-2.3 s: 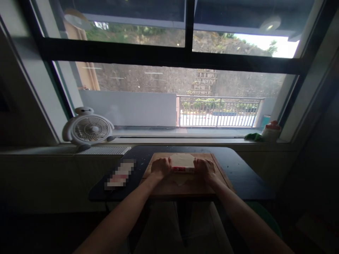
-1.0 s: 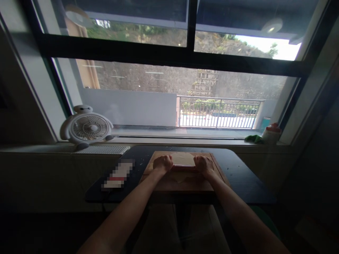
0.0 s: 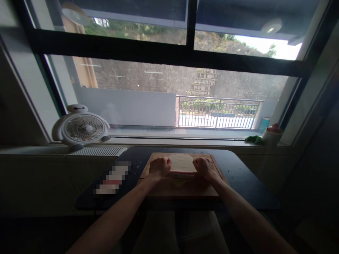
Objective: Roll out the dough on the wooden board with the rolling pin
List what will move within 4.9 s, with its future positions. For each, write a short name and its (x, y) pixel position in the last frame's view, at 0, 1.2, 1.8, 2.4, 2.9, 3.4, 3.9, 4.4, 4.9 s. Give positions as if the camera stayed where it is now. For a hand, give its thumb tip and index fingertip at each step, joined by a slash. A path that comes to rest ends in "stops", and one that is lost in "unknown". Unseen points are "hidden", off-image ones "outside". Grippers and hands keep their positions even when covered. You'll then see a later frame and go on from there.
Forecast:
wooden rolling pin with red and white label: (182, 174) (182, 173) (182, 164) (181, 161) (182, 160) (182, 157) (182, 158) (179, 163) (180, 156)
left hand: (170, 158)/(168, 163) (171, 169)/(170, 164) (173, 153)/(169, 156) (175, 155)/(173, 158) (175, 150)/(173, 151) (175, 145)/(172, 149) (174, 147)/(172, 152) (174, 160)/(172, 154) (177, 148)/(175, 152)
right hand: (196, 158)/(198, 164) (195, 168)/(196, 172) (193, 153)/(194, 155) (188, 150)/(189, 153) (187, 144)/(188, 148) (186, 143)/(187, 146) (186, 144)/(188, 148) (186, 156)/(187, 160) (183, 147)/(185, 151)

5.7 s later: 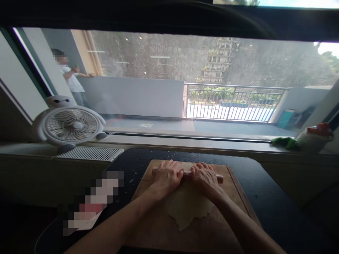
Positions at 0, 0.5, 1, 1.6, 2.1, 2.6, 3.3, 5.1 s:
wooden rolling pin with red and white label: (187, 175) (186, 174) (185, 167) (186, 174) (187, 168) (186, 166) (175, 185) (161, 198)
left hand: (182, 171)/(180, 168) (179, 167)/(178, 165) (179, 154)/(176, 157) (182, 165)/(181, 165) (183, 158)/(181, 161) (182, 157)/(180, 161) (165, 203)/(168, 191) unknown
right hand: (193, 169)/(194, 173) (191, 168)/(192, 167) (188, 152)/(191, 157) (192, 167)/(193, 173) (190, 158)/(191, 161) (191, 159)/(192, 162) (175, 160)/(176, 158) (165, 169)/(163, 163)

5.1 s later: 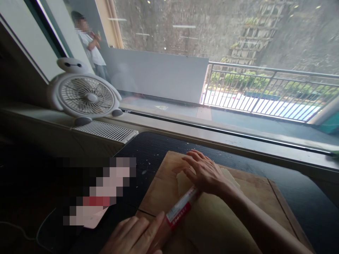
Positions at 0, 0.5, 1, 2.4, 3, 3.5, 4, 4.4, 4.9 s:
wooden rolling pin with red and white label: (180, 207) (176, 203) (186, 217) (181, 206) (183, 208) (176, 195) (183, 202) stops
right hand: (187, 169)/(183, 159) (184, 164)/(182, 156) (206, 190)/(199, 176) (198, 176)/(191, 168) (200, 178)/(193, 170) (191, 162)/(189, 156) (202, 178)/(196, 171) stops

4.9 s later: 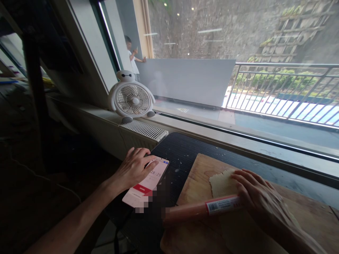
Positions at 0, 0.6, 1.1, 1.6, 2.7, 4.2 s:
left hand: (156, 163)/(157, 159) (150, 167)/(154, 157) (144, 178)/(147, 171) (140, 195)/(147, 181) (135, 197)/(137, 194) (128, 215)/(136, 197)

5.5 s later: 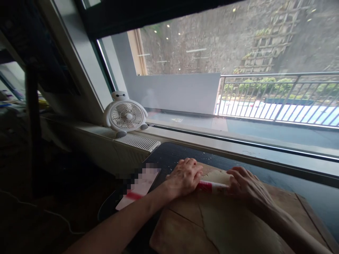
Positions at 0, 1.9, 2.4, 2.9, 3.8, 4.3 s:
wooden rolling pin with red and white label: (211, 187) (243, 193) (241, 190) (241, 187) (238, 186) (236, 182)
left hand: (202, 174)/(204, 170) (236, 176)/(232, 169) (237, 171)/(230, 168) (235, 168)/(229, 168) (232, 167)/(226, 167) (229, 164)/(223, 163)

